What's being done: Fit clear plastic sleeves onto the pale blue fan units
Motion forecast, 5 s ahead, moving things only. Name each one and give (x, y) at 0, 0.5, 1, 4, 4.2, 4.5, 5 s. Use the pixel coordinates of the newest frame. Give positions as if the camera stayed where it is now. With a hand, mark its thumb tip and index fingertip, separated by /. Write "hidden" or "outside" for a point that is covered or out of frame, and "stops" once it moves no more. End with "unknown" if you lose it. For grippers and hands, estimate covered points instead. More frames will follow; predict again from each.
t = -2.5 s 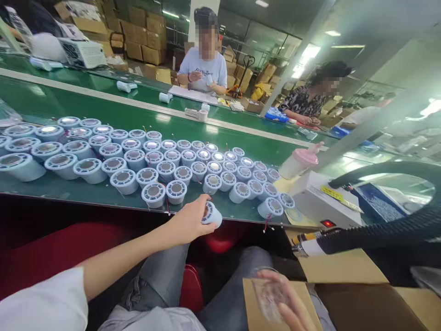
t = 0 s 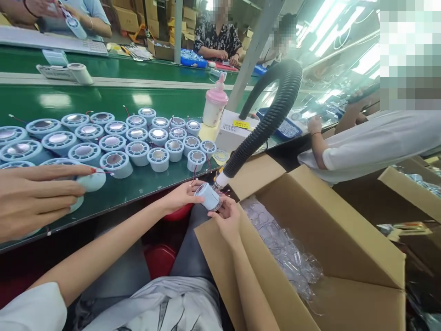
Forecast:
pale blue fan unit: (207, 196) (178, 261) (162, 271) (28, 114) stops
clear plastic sleeve: (212, 199) (185, 260) (170, 270) (30, 117) stops
pale blue fan unit: hidden (87, 187) (87, 187) (66, 189) (53, 193) (69, 199) (118, 261)
clear plastic sleeve: hidden hidden hidden hidden hidden (155, 246) (168, 232)
left hand: (205, 202)/(207, 187) (173, 291)/(192, 232) (157, 303)/(179, 234) (94, 199)/(88, 179) (92, 199)/(86, 179) (102, 201)/(104, 182) (143, 251)/(151, 238)
right hand: (208, 212)/(220, 201) (192, 282)/(196, 245) (186, 269)/(188, 246) unknown

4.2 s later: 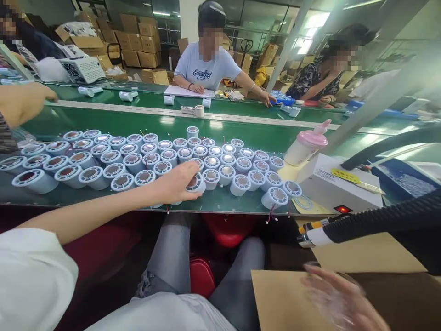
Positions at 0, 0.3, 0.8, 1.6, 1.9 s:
pale blue fan unit: (196, 185) (204, 193) (221, 255) (231, 258) (231, 266)
clear plastic sleeve: hidden (235, 259) (244, 252) (237, 263) (237, 269)
left hand: (200, 195)/(200, 179) (208, 199)/(209, 185) (229, 258)/(232, 249) (227, 275)/(239, 239) (222, 293)/(243, 246)

